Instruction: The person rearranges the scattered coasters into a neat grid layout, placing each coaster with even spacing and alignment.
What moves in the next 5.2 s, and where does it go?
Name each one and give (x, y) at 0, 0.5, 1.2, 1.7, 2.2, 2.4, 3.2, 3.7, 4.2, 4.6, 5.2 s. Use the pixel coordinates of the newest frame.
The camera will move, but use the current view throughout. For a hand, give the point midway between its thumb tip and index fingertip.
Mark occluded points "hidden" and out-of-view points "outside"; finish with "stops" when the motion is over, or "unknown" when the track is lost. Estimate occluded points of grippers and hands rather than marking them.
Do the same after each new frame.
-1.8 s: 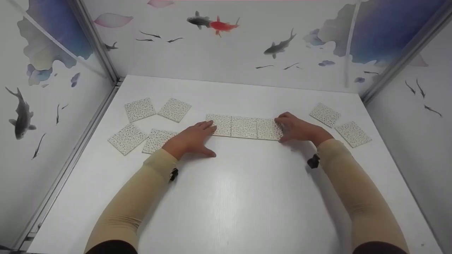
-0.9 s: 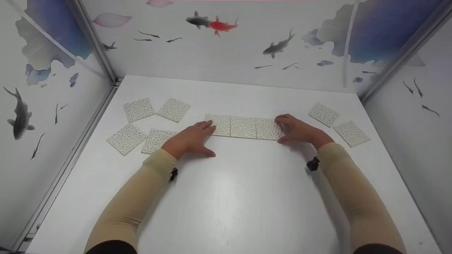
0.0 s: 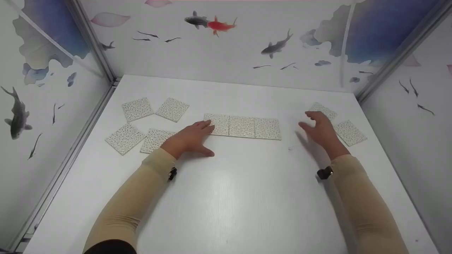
speckled cream square coaster: (350, 133) (350, 133) (349, 133) (348, 134) (346, 133) (344, 133) (318, 130) (298, 134) (283, 139) (275, 144) (270, 147)
right hand: (305, 119) (348, 129) (354, 138) (353, 139) (350, 140) (348, 140) (325, 137) (306, 141) (293, 146) (286, 151) (282, 155)

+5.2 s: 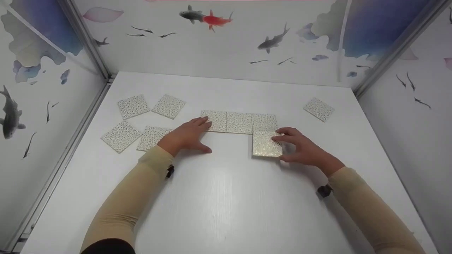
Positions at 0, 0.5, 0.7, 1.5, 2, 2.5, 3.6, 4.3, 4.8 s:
right hand: (279, 150) (279, 150) (278, 151) (278, 152) (278, 153) (278, 153) (271, 142) stops

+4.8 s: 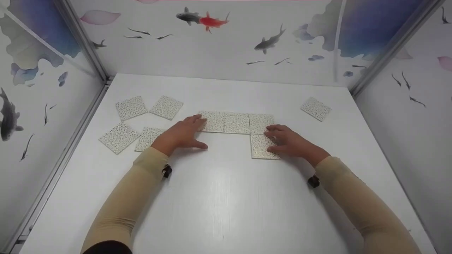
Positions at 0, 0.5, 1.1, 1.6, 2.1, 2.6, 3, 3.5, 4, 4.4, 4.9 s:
speckled cream square coaster: (152, 140) (152, 140) (152, 140) (154, 141) (153, 141) (155, 139) (158, 138) (162, 137) (172, 137) (186, 137) (201, 139)
left hand: (210, 134) (172, 132) (157, 141) (156, 143) (155, 142) (156, 142) (158, 142) (162, 141) (172, 141) (186, 140) (201, 141)

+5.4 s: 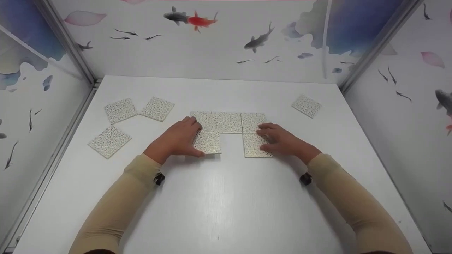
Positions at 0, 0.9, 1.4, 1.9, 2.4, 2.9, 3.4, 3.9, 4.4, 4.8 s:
speckled cream square coaster: (207, 142) (224, 144) (229, 143) stops
left hand: (206, 143) (222, 146) (227, 145) stops

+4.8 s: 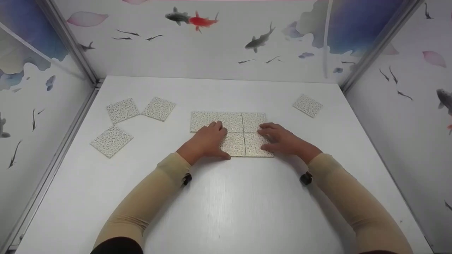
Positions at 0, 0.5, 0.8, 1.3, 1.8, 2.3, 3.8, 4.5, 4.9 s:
speckled cream square coaster: (159, 109) (159, 109) (159, 109) (159, 109) (159, 109) (159, 109) (160, 109) (170, 116) (175, 120)
left hand: (231, 147) (223, 136) (196, 118) (166, 105) (166, 107) (164, 113) (164, 115) (171, 120) (176, 124)

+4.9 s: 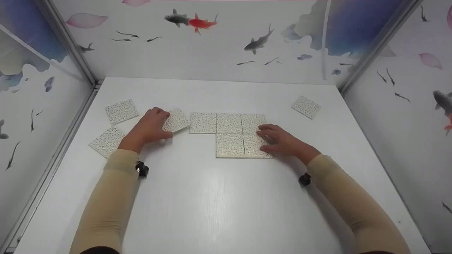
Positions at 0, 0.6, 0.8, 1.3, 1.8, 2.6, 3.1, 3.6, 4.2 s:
speckled cream square coaster: (174, 121) (185, 125) (189, 127) (195, 131) (198, 134) (200, 135) (201, 139) (202, 144) (202, 145)
left hand: (175, 125) (185, 128) (189, 130) (195, 135) (197, 137) (200, 138) (201, 142) (203, 146) (203, 147)

